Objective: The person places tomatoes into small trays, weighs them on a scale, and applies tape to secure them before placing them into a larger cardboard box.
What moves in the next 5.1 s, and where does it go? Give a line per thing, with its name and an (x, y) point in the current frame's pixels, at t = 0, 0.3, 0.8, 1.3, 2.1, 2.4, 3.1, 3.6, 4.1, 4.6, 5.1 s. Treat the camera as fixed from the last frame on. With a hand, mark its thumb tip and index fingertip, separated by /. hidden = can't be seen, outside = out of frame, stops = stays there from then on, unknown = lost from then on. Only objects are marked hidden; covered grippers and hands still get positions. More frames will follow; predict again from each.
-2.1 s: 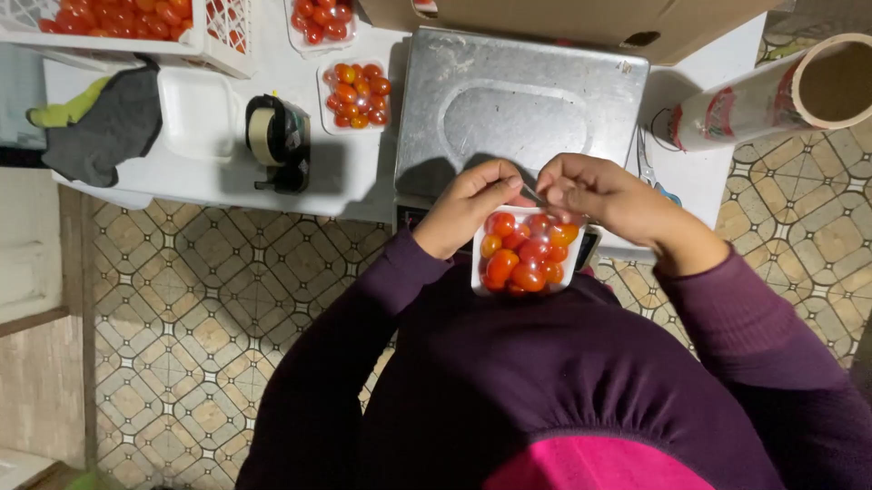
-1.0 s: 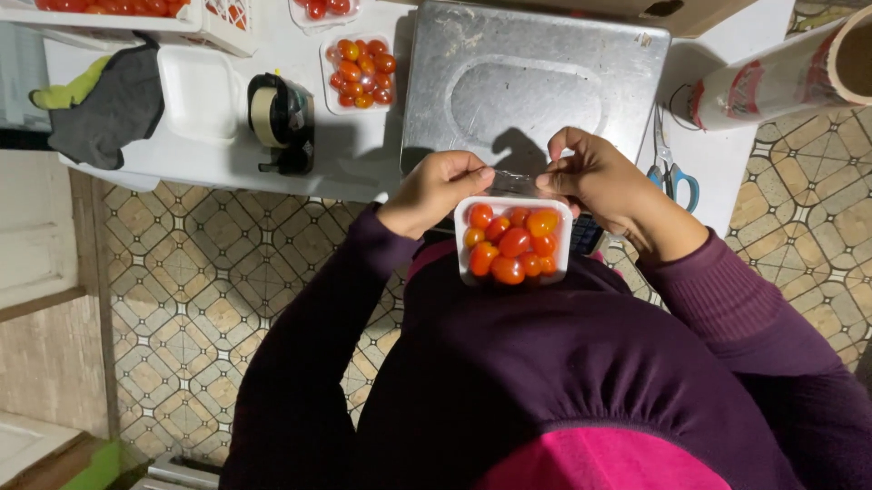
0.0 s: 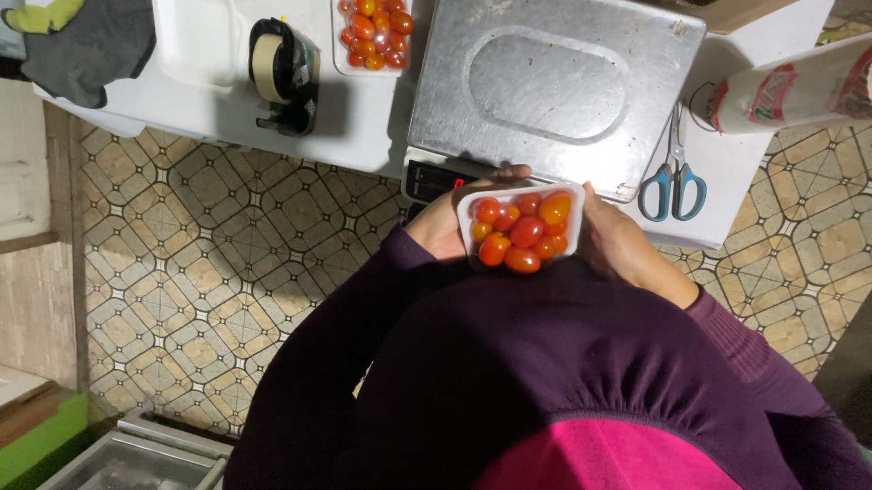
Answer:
white tray of cherry tomatoes: (520, 227) (499, 207) (518, 87) (540, 88) (537, 100) stops
black tape dispenser: (283, 75) (283, 75) (283, 75) (283, 75) (283, 75) (286, 72) (278, 72) (268, 66) (271, 70) stops
strip of clear tape: hidden hidden hidden hidden hidden hidden (287, 139) (324, 157) (338, 157) (357, 148) (547, 130)
left hand: (515, 173)/(535, 178) (491, 167)/(520, 177) (523, 112)/(490, 55) (557, 131)/(500, 48) (303, 139)/(274, 112) (294, 133)/(288, 117) (312, 130)/(298, 116) (294, 135)/(293, 129) (313, 120)/(320, 129) (292, 143)/(318, 121) (491, 180)/(496, 128)
right hand: (587, 185)/(548, 197) (562, 183)/(542, 187) (539, 78)/(543, 57) (573, 92)/(593, 53) (495, 77)/(492, 90) (292, 120)/(303, 115) (300, 156)/(302, 169) (346, 189)/(347, 192) (363, 179)/(369, 178) (389, 180)/(403, 175) (604, 133)/(610, 108)

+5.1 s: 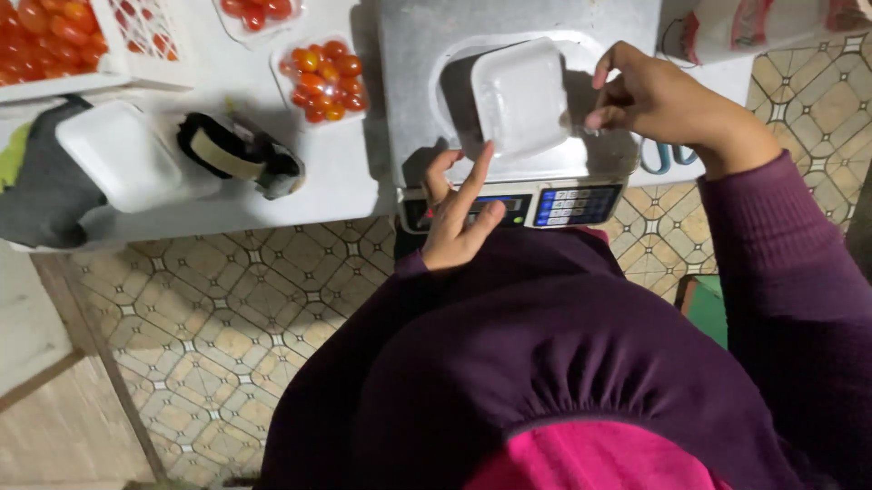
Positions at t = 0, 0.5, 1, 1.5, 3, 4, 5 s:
black tape dispenser: (241, 152) (241, 152) (241, 152) (241, 152) (241, 152) (279, 140) (224, 162)
strip of clear tape: (540, 136) (527, 133) (520, 138) (519, 139) hidden hidden hidden
strip of clear tape: hidden hidden hidden hidden hidden (265, 215) (310, 231)
left hand: (500, 204)/(488, 152) (483, 183)/(484, 149) (476, 182)/(472, 154) (401, 185)/(376, 155) (463, 173)/(428, 139) (277, 203)/(269, 179) (275, 206)/(253, 196)
right hand: (598, 120)/(596, 93) (572, 119)/(577, 93) (567, 129)/(562, 107) (564, 132)/(563, 118) (618, 93)/(598, 82) (283, 214)/(277, 225) (341, 264)/(341, 264)

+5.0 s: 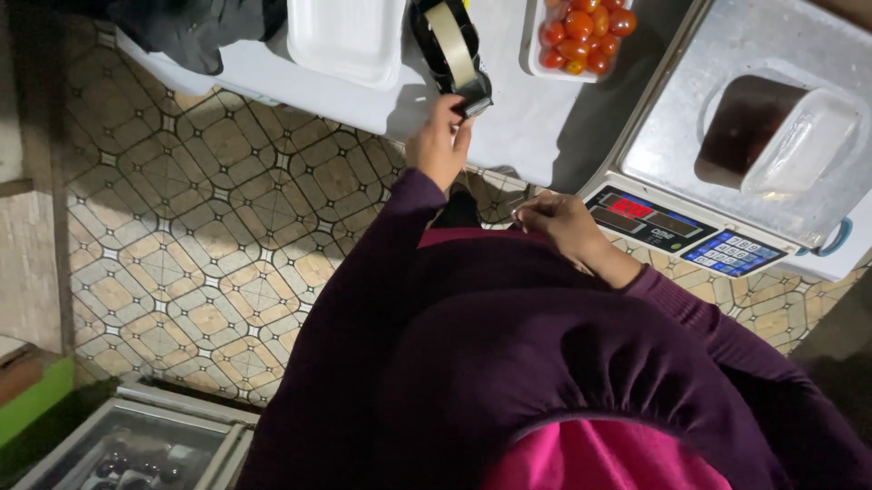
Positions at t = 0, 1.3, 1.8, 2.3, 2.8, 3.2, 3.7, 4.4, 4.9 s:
strip of clear tape: (499, 166) (502, 161) (497, 152) (493, 148) (489, 141) (490, 140) (495, 145) (571, 192) (857, 146)
left hand: (470, 124)/(458, 102) (479, 85)/(470, 90) (480, 84)/(469, 69) (478, 88)/(468, 80) (475, 89)/(465, 88) (486, 88)/(453, 91) (486, 113)/(487, 118) (534, 168)/(544, 151) (805, 174)/(812, 128)
right hand: (519, 213)/(512, 213) (519, 215)/(512, 209) (516, 193)/(509, 191) (510, 182)/(507, 184) (513, 165)/(513, 171) (515, 168)/(512, 171) (517, 168)/(513, 170) (603, 224)/(594, 210) outside

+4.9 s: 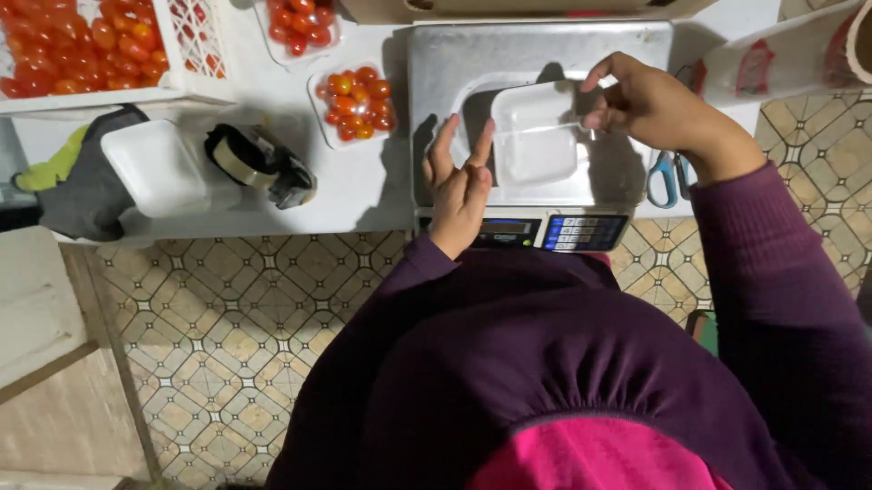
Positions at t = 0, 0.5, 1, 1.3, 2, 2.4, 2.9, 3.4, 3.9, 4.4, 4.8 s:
white tray of cherry tomatoes: (535, 133) (535, 133) (535, 133) (531, 135) (524, 140) (533, 145) outside outside stops
white tray of red and orange cherry tomatoes: (354, 103) (354, 103) (354, 103) (354, 103) (354, 103) (354, 103) (354, 103) (354, 103) (351, 113) (489, 136) (502, 133)
strip of clear tape: (538, 128) (533, 111) (521, 118) hidden hidden hidden hidden hidden hidden hidden hidden
left hand: (485, 172)/(490, 129) (489, 162)/(492, 119) (442, 153)/(428, 129) (557, 171)/(503, 112) (492, 132)/(456, 101) (517, 137)/(577, 138) (367, 234)/(399, 207) (337, 225)/(362, 225) (339, 148)/(324, 146) (454, 186)/(440, 152) (368, 219)/(360, 211)
right hand: (605, 121)/(585, 94) (572, 105)/(563, 87) (565, 106)/(557, 89) (567, 110)/(560, 88) (572, 117)/(563, 97) (577, 151)/(530, 61) outside outside (322, 63)/(336, 75) (512, 75)/(508, 85) (378, 151)/(358, 141)

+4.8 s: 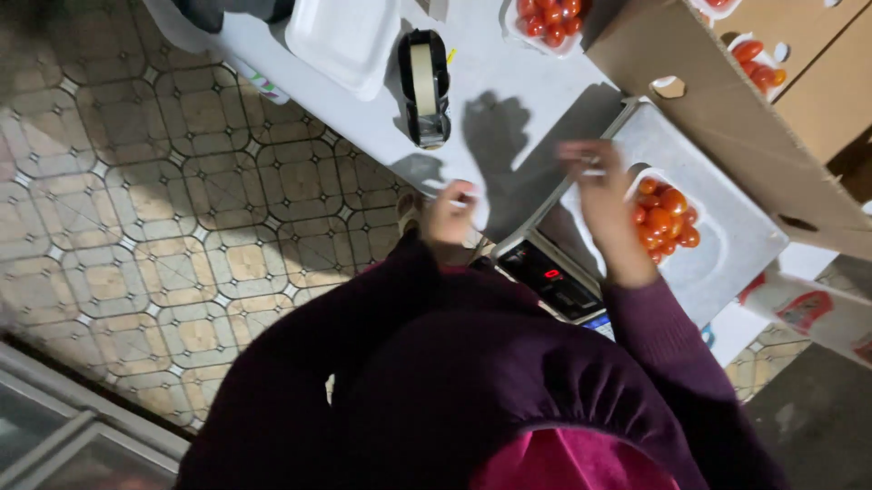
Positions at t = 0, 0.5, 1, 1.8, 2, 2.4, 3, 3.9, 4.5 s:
strip of clear tape: hidden hidden hidden (435, 183) (431, 198) (434, 200) (437, 187) (663, 260) (624, 297)
left hand: (476, 199)/(475, 188) (420, 151)/(417, 134) (410, 152)/(412, 138) (429, 149)/(426, 133) (429, 148)/(425, 130) (415, 151)/(416, 157) (438, 147)/(432, 149) (605, 259)/(623, 230) (633, 299)/(631, 243)
right hand: (570, 163)/(564, 143) (415, 114)/(437, 131) (424, 125)/(425, 126) (439, 219)/(446, 211) (433, 238)/(448, 219) (433, 228)/(437, 224) (443, 218)/(445, 216) (700, 285)/(729, 259) (622, 318)/(616, 287)

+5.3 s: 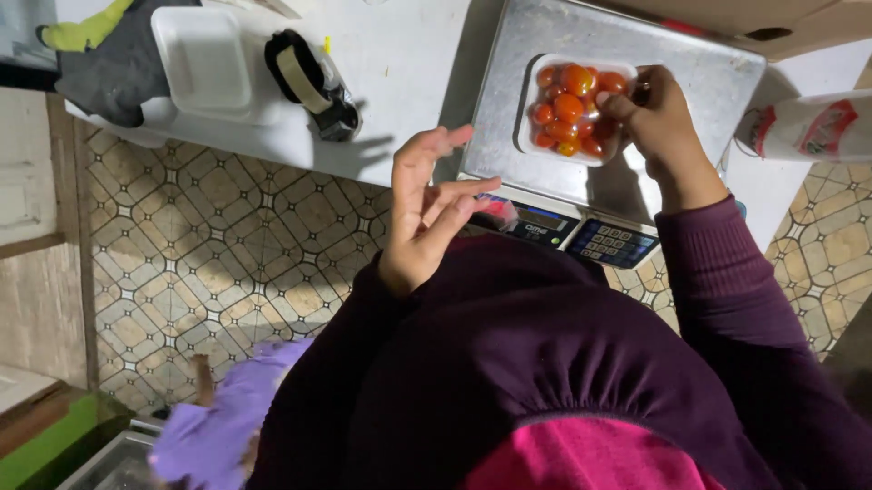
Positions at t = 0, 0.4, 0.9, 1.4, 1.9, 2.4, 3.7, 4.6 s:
white tray of red and orange cherry tomatoes: (578, 109) (631, 82) (598, 112) (597, 127) stops
strip of clear tape: (496, 207) (477, 203) (502, 196) (552, 190) (580, 131) (573, 135) hidden hidden
left hand: (466, 198)/(443, 135) (441, 186)/(411, 123) (453, 173)/(427, 100) (522, 160)/(513, 104) (582, 70)/(585, 66) (579, 78)/(581, 76) (567, 80)/(569, 94) (343, 151)/(334, 126)
right hand: (604, 96)/(625, 81) (636, 87)/(681, 45) (559, 169)/(564, 131) (554, 212)/(555, 224) (575, 195)/(571, 200) (562, 192)/(559, 192) (557, 206)/(545, 185) (318, 121)/(318, 127)

